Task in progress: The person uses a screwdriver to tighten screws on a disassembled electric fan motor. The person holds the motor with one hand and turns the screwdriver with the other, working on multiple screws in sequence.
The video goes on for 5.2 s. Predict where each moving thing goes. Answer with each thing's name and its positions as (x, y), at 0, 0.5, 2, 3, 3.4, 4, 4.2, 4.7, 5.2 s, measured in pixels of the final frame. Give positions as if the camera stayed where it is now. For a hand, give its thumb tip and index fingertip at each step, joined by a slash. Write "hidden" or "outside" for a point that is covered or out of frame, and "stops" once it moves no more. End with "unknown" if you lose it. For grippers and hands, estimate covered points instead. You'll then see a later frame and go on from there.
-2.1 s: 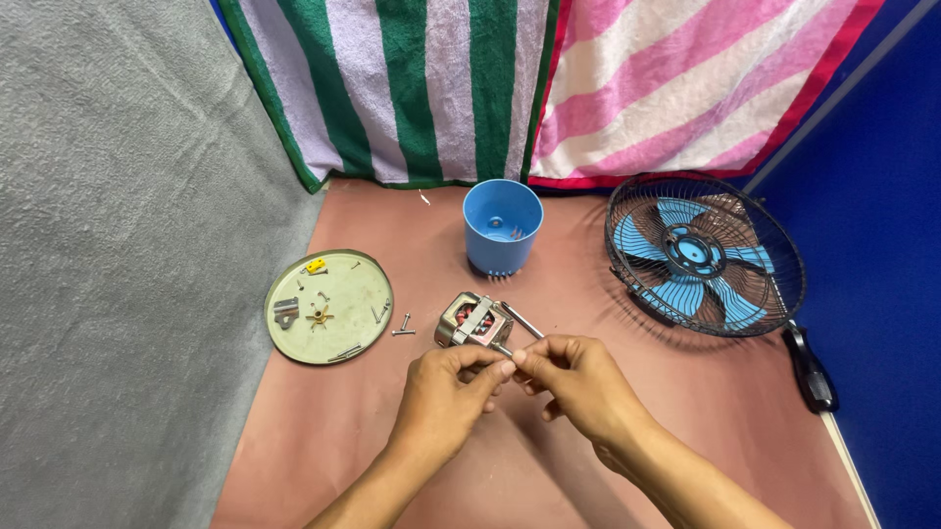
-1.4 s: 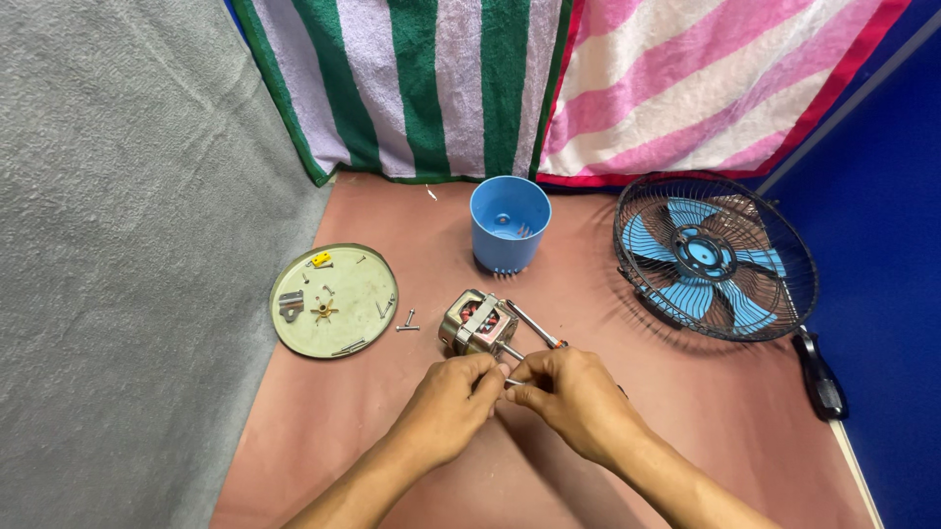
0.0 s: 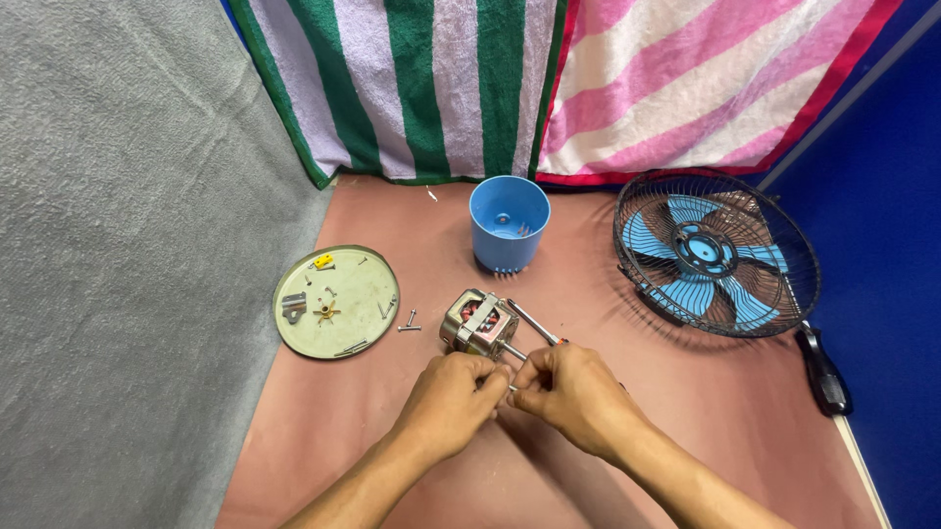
metal fan motor: (478, 323) (482, 328) (493, 368) stops
long silver screw: (513, 388) (517, 355) (532, 350) (513, 339) stops
left hand: (505, 372)/(501, 399) (462, 320)/(463, 337) (468, 332)/(470, 323) (488, 334)/(481, 334) (486, 331)/(477, 336) stops
right hand: (516, 400)/(530, 406) (518, 361)/(513, 376) (537, 363)/(537, 359) (528, 340)/(522, 333) (524, 347)/(517, 333) stops

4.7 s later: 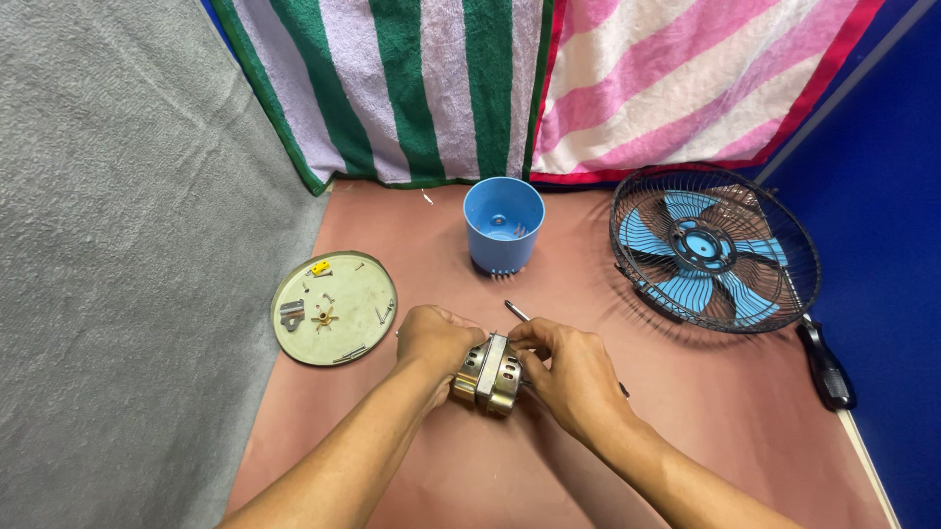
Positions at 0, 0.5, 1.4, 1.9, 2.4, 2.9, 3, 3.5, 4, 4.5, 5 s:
left hand: (480, 337)/(478, 337) (477, 333)/(479, 336) (471, 333)/(476, 337) (469, 330)/(469, 320) (474, 337)/(470, 333) (473, 338)/(466, 337) (473, 334)/(468, 337) (477, 335)/(469, 335) stops

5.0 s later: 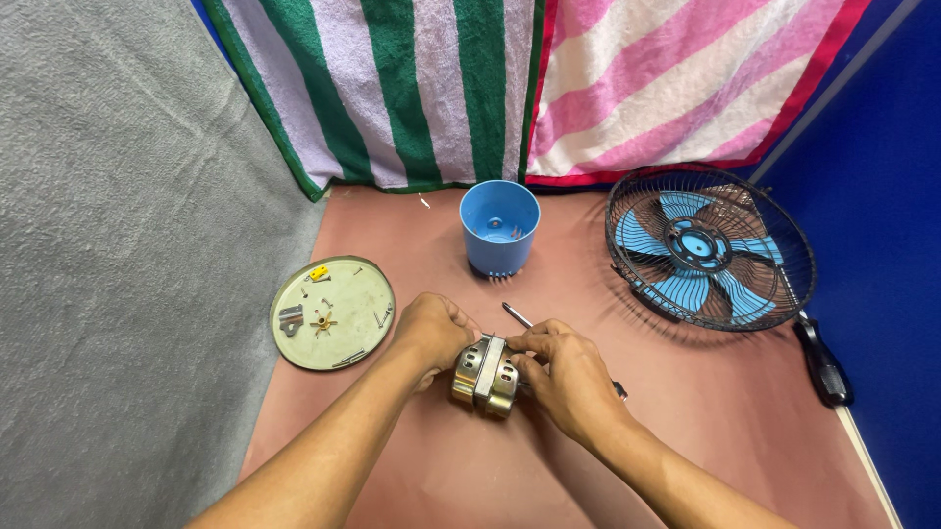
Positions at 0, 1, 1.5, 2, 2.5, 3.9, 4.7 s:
metal fan motor: (485, 375) (486, 376) (487, 375) (497, 372) (502, 369) (494, 356) (492, 358)
red and black screwdriver: (520, 319) (520, 319) (520, 319) (520, 319) (520, 319) (567, 357) (591, 392)
left hand: (473, 337)/(475, 337) (475, 337)/(473, 338) (475, 339)/(479, 340) (517, 366)/(489, 342) (529, 380)/(494, 340) (508, 377)/(493, 325) (506, 376)/(491, 331)
right hand: (518, 360)/(511, 343) (519, 360)/(511, 345) (517, 360)/(510, 343) (528, 360)/(525, 347) (536, 365)/(531, 353) (586, 390)/(579, 366) (595, 410)/(599, 401)

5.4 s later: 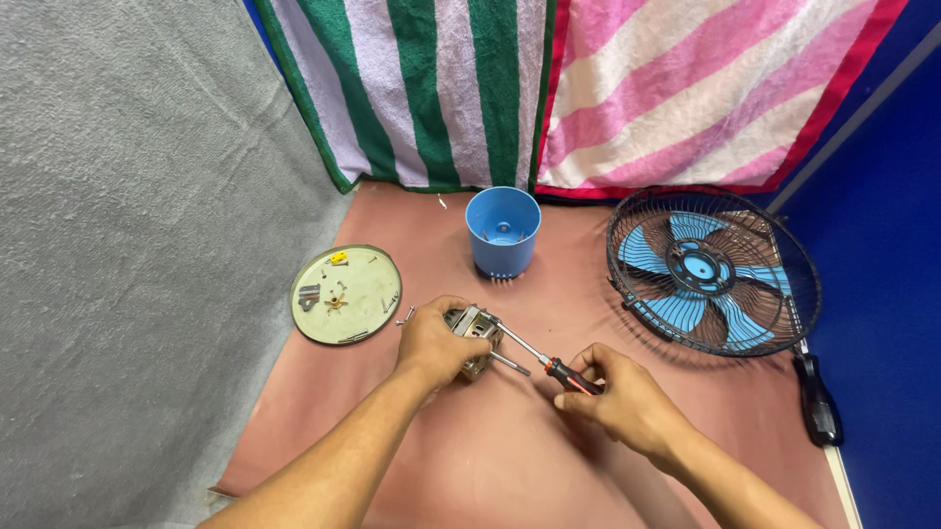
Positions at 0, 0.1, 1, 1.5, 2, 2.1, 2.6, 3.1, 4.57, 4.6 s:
right hand: (556, 398)/(574, 386) (560, 389)/(576, 385) (562, 377)/(576, 382) (565, 373)/(578, 399) (568, 372)/(574, 404) (571, 373)/(567, 400) (563, 379)/(568, 402) (552, 393)/(571, 396) (567, 375)/(560, 403) (567, 375)/(560, 403)

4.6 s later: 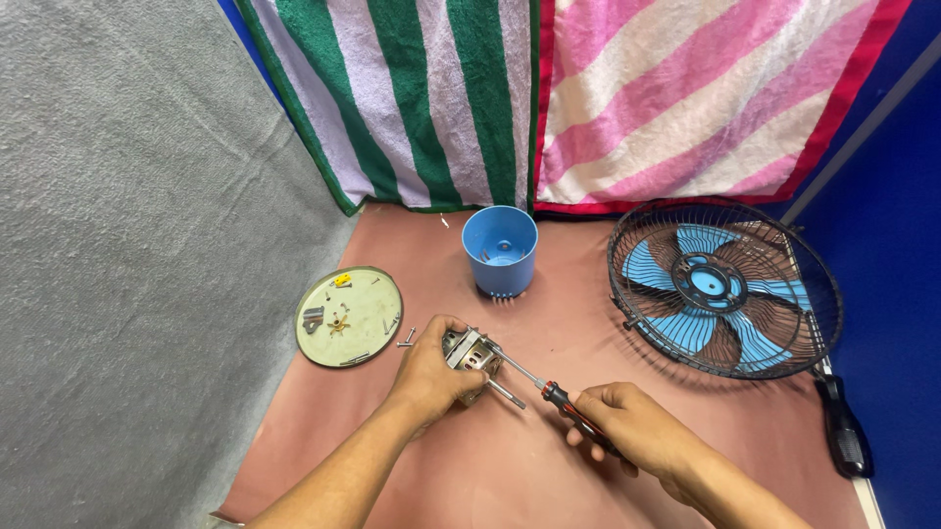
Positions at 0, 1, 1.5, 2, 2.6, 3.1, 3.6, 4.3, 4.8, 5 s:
right hand: (574, 401)/(568, 430) (573, 417)/(584, 426) (577, 403)/(589, 433) (584, 393)/(585, 439) (568, 419)/(591, 417) (572, 415)/(589, 423) (588, 398)/(591, 426) (582, 404)/(592, 425) (592, 392)/(590, 429) (568, 411)/(589, 417)

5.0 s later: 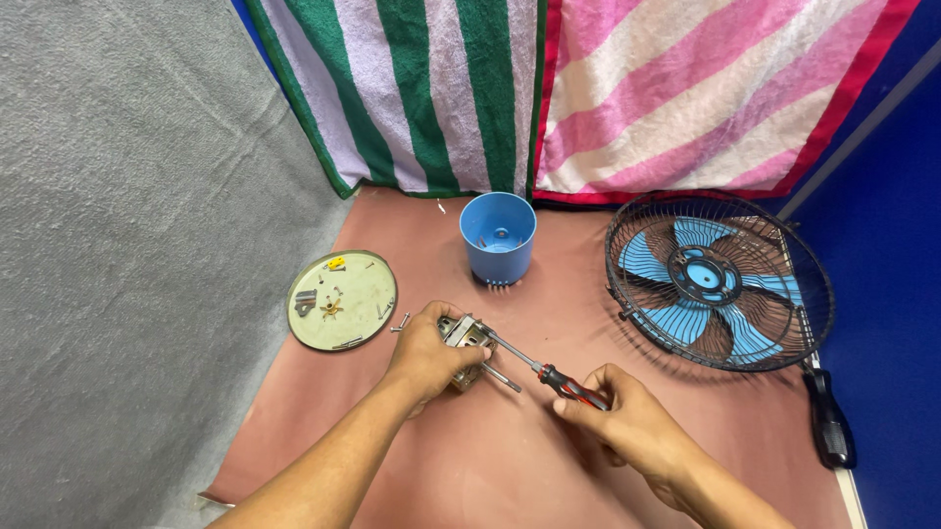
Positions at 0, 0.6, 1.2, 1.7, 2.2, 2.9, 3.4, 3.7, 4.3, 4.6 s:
red and black screwdriver: (547, 373) (549, 373) (554, 371) (547, 374) (540, 355) (538, 363) stops
left hand: (486, 357)/(464, 322) (485, 357)/(465, 321) (487, 357)/(469, 319) (483, 355)/(464, 321) (477, 338)/(455, 309) stops
right hand: (558, 399)/(579, 405) (571, 391)/(583, 416) (586, 376)/(591, 405) (563, 388)/(584, 402) (558, 385)/(580, 381) (573, 379)/(561, 391) (555, 387)/(576, 393) (558, 393)/(579, 398) (570, 376)/(569, 411) (567, 386)/(573, 410)

